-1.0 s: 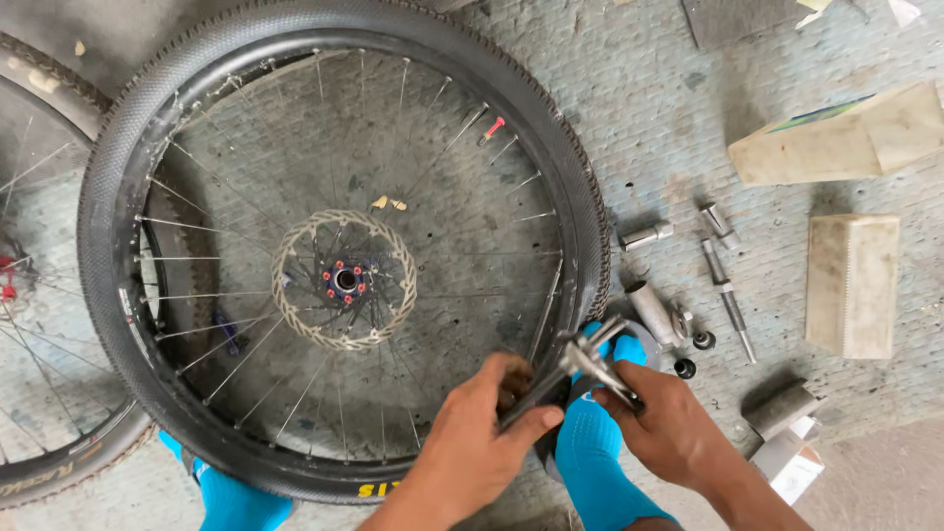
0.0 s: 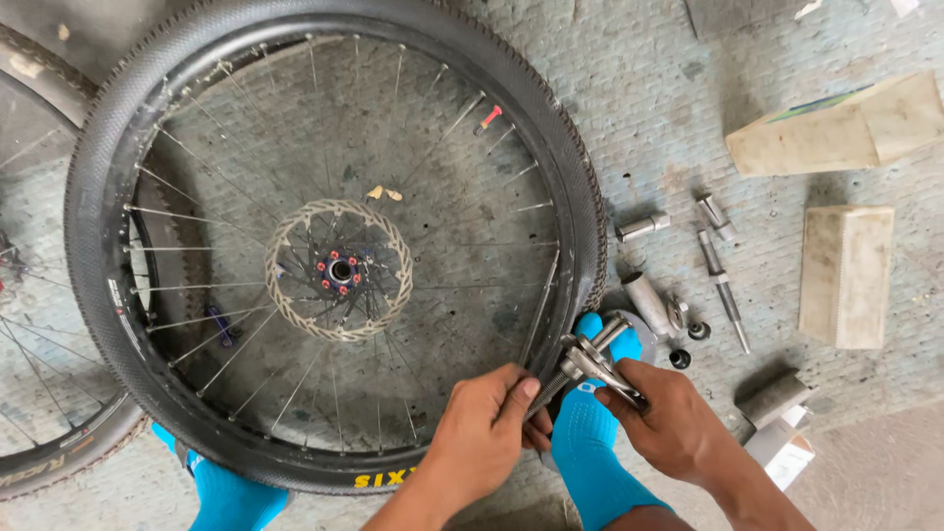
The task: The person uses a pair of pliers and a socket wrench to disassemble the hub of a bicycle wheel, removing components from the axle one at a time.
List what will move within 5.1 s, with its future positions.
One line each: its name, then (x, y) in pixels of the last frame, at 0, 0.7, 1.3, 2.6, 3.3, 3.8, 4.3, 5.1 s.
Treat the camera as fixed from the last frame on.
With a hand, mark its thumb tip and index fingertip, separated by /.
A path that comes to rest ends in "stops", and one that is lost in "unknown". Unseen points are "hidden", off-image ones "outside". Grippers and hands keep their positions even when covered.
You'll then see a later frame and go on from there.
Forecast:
metal locking pliers: (608, 375) (604, 377) (594, 341) (618, 341) (695, 327) stops
steel bearing puller rod: (559, 379) (556, 380) (548, 342) (523, 306) (571, 365) (510, 369) (522, 343) (304, 351)
small ring bearing: hidden hidden (558, 319) (536, 290) (619, 349) (731, 292) (683, 248) (683, 248)
left hand: (542, 384)/(542, 402) (542, 377)/(542, 396) (569, 363)/(532, 335) (531, 317)/(517, 303) (571, 384)/(557, 360) (518, 383)/(505, 360) (513, 349)/(511, 339) (284, 332)/(304, 317)
right hand: (605, 394)/(621, 392) (601, 397)/(623, 400) (591, 362)/(618, 362) (622, 381)/(627, 370) (606, 376)/(593, 345) (695, 294)/(710, 266) (607, 316)/(604, 287) (450, 364)/(454, 335)

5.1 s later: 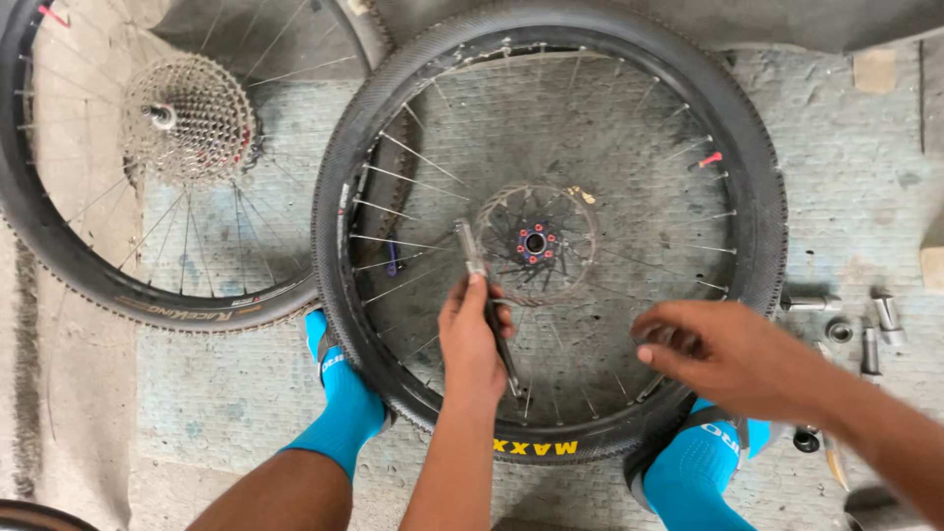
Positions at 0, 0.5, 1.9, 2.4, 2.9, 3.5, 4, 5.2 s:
steel bearing puller rod: (485, 299) (541, 297) (621, 207) (653, 253) (650, 266) (634, 261) (654, 222) (896, 273)
silver hub spacer sleeve: hidden hidden hidden hidden hidden hidden (583, 231) (851, 261)
left hand: (478, 277)/(493, 272) (534, 287)/(536, 273) (484, 250)/(488, 240) (535, 287)/(549, 251) (534, 290)/(542, 257) (541, 290)/(549, 252) (546, 235)/(554, 203) (546, 271)/(542, 266)
right hand: (637, 348)/(635, 327) (571, 350)/(566, 336) (616, 229)/(614, 210) (655, 275)/(655, 257) (645, 281)/(645, 265) (635, 280)/(631, 261) (624, 261)/(624, 241) (860, 295)/(862, 277)

